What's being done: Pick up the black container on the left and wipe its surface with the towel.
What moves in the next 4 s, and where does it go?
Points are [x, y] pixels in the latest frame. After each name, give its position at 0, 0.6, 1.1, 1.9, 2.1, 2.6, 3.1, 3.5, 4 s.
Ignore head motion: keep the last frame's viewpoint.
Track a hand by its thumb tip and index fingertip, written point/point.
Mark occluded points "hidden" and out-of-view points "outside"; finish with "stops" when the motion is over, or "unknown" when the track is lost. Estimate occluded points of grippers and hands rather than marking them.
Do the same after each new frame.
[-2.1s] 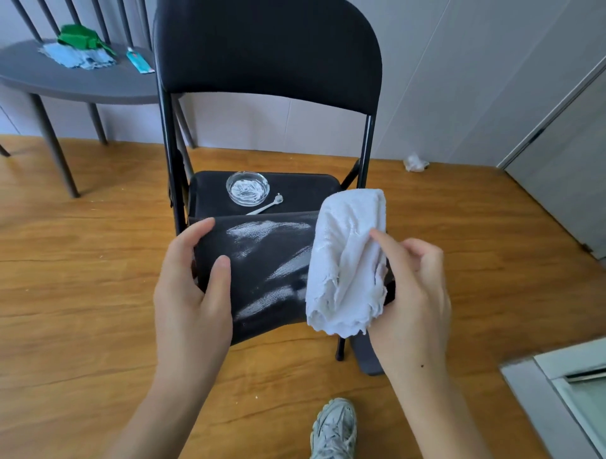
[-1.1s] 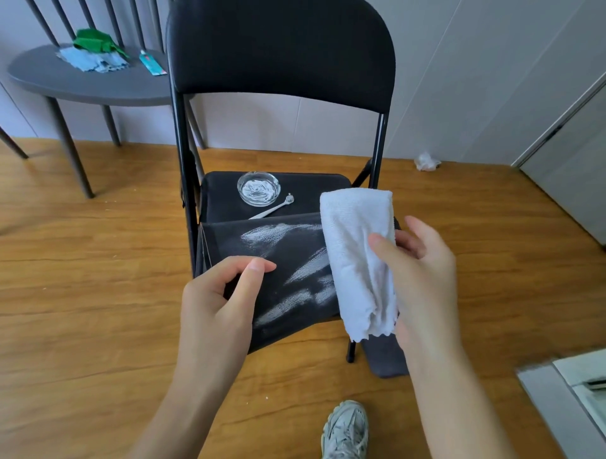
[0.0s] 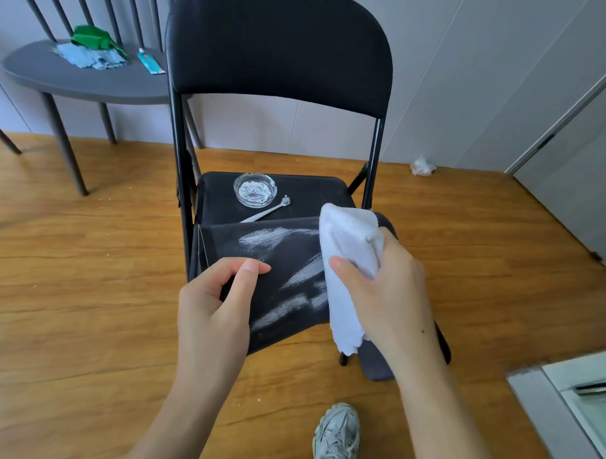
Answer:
black rectangular bin: [289, 279] [288, 272] stops
white towel: [348, 265] [378, 257] [351, 233] [380, 257] [383, 255] [384, 268] [463, 243] [353, 243] [337, 228]
left hand: [250, 263]/[273, 274] [242, 255]/[267, 263] [245, 258]/[270, 264] [241, 252]/[265, 252] [240, 251]/[264, 251] [238, 254]/[262, 255] [237, 252]/[260, 252] [234, 250]/[258, 250] [240, 253]/[264, 252]
right hand: [330, 253]/[354, 258] [399, 231]/[413, 230] [323, 242]/[364, 221] [400, 221]/[389, 189] [364, 225]/[379, 203] [383, 216]/[382, 215] [387, 153]/[380, 166] [355, 188]/[374, 196] [341, 251]/[345, 210]

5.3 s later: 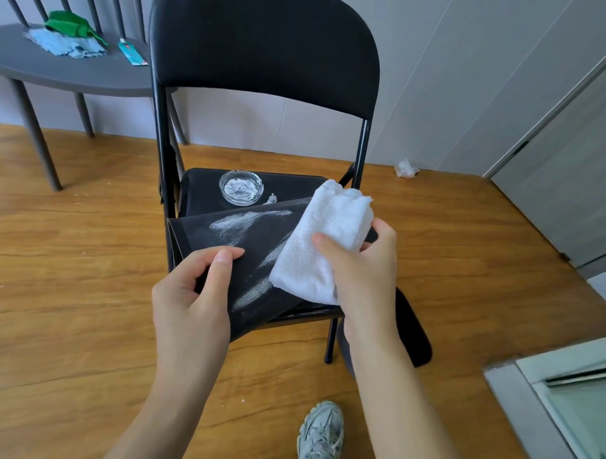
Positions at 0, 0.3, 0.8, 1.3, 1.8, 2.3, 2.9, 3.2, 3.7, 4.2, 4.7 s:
black rectangular bin: [265, 263] [268, 264] [263, 263] [274, 261] [274, 265] [281, 267] [287, 267] [288, 262] [284, 258] [278, 256] [265, 265]
white towel: [322, 243] [332, 230] [293, 217] [326, 222] [312, 260] [258, 276] [281, 288] [280, 291] [340, 289] [317, 285] [221, 206]
left hand: [221, 251]/[246, 251] [224, 253]/[249, 252] [214, 251]/[158, 209] [219, 252]/[234, 239] [209, 246]/[238, 250] [211, 262]/[233, 272] [212, 260]/[230, 281] [217, 252]/[236, 264] [212, 237]/[242, 241] [209, 236]/[241, 230] [206, 243]/[219, 263]
right hand: [314, 231]/[364, 210] [332, 235]/[356, 190] [268, 242]/[312, 161] [321, 195]/[325, 175] [306, 229]/[315, 243] [251, 279]/[256, 275] [272, 292]/[276, 274] [272, 293]/[273, 272] [343, 260]/[344, 251] [310, 263]/[310, 253] [214, 193]/[228, 209]

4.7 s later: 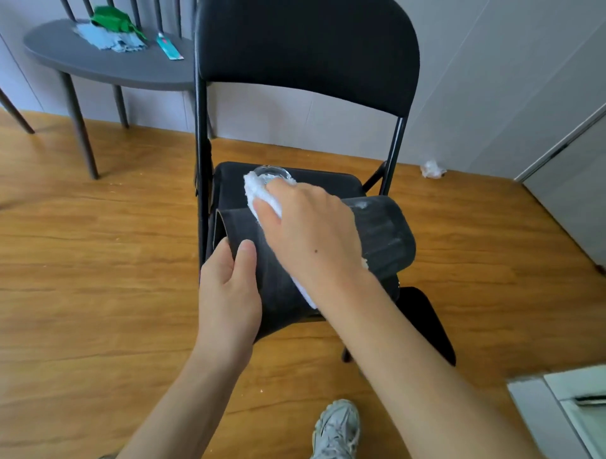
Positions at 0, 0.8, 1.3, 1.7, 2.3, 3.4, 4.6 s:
black rectangular bin: [305, 263] [329, 264] [317, 270] [314, 280] [327, 274] [325, 269] [334, 257]
white towel: [265, 203] [252, 230] [383, 238] [328, 240] [439, 244] [374, 269] [293, 290]
left hand: [250, 239]/[259, 259] [253, 252]/[253, 283] [261, 252]/[288, 268] [257, 264]/[260, 299] [261, 255]/[257, 290] [251, 237]/[267, 266] [258, 226]/[276, 265]
right hand: [260, 190]/[271, 206] [237, 216]/[255, 231] [381, 194]/[388, 211] [317, 193]/[334, 217] [447, 205]/[444, 210] [373, 238]/[373, 237] [289, 287]/[291, 261]

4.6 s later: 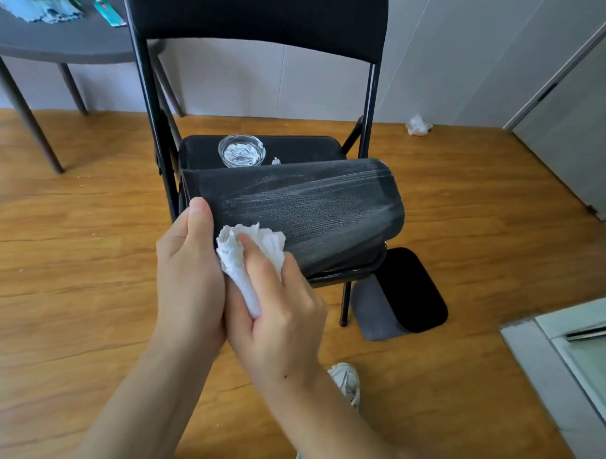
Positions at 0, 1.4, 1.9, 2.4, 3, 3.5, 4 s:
black rectangular bin: [295, 220] [279, 250] [288, 262] [290, 287] [326, 293] [386, 424] hidden
white towel: [248, 260] [286, 231] [378, 234] [301, 306] [439, 288] outside hidden
left hand: [202, 194]/[231, 236] [220, 229]/[245, 262] [232, 282]/[252, 314] [230, 330]/[257, 361] [254, 320]/[255, 381] [91, 350]/[162, 363] unknown
right hand: [241, 258]/[243, 229] [271, 175]/[292, 206] [364, 180]/[384, 215] [286, 246]/[302, 267] [448, 246]/[442, 263] outside unknown

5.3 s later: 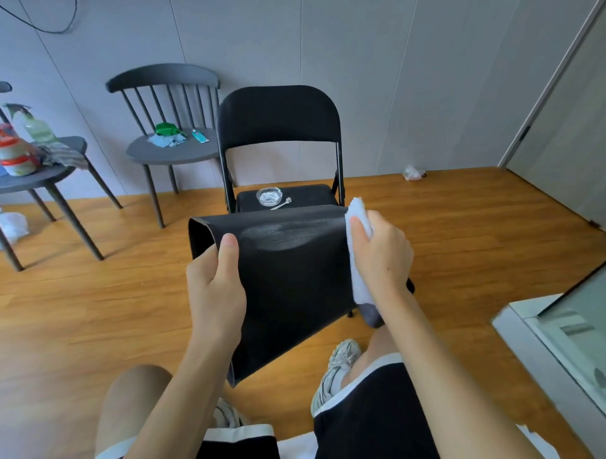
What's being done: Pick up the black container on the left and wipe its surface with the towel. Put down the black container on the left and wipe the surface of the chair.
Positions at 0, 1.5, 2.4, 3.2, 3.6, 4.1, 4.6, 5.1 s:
black rectangular bin: [284, 282] [274, 293] [290, 265] [310, 280] [333, 312] [357, 312] [246, 331] [177, 344]
white towel: [358, 251] [297, 252] [389, 265] [408, 272] [422, 275] [422, 271] [353, 261] [326, 263]
left hand: [227, 230]/[234, 273] [209, 233]/[227, 273] [258, 210]/[269, 200] [298, 256]/[309, 244] [346, 290]/[347, 285] [368, 299]/[362, 290] [258, 322]/[253, 312] [197, 344]/[196, 333]
right hand: [358, 212]/[359, 230] [291, 220]/[295, 228] [397, 230]/[379, 234] [413, 248]/[404, 251] [424, 252]/[418, 262] [427, 251]/[421, 256] [349, 242]/[350, 249] [322, 246]/[323, 252]

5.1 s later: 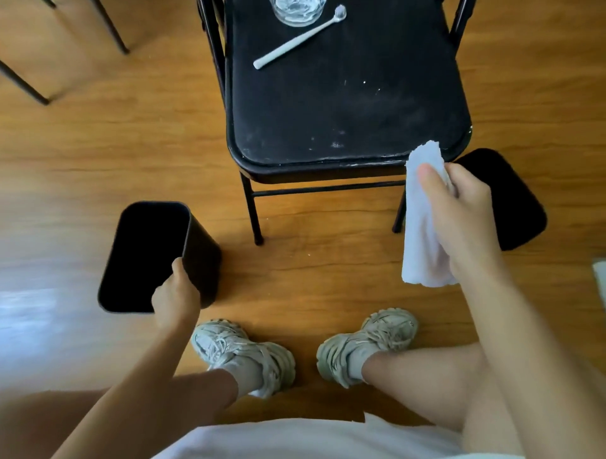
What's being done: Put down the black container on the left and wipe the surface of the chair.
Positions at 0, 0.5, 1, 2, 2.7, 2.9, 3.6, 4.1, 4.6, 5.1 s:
white towel: [424, 218] [419, 213] [436, 192] [402, 181] [442, 195] [405, 191] [275, 173] [310, 145] [433, 149] [385, 130]
left hand: [176, 287]/[173, 267] [195, 276]/[176, 263] [460, 195]/[430, 166] [278, 188]/[273, 133] [272, 188]/[273, 131] [259, 186]/[260, 129] [249, 188]/[258, 129] [246, 188]/[248, 126] [247, 188]/[248, 123] [266, 146]/[267, 111]
right hand: [423, 171]/[423, 189] [425, 162]/[412, 167] [438, 162]/[455, 122] [399, 174]/[402, 155] [449, 178]/[454, 167] [404, 175]/[412, 156] [268, 187]/[267, 169] [310, 155]/[307, 136] [441, 130]/[447, 114] [400, 93]/[394, 96]

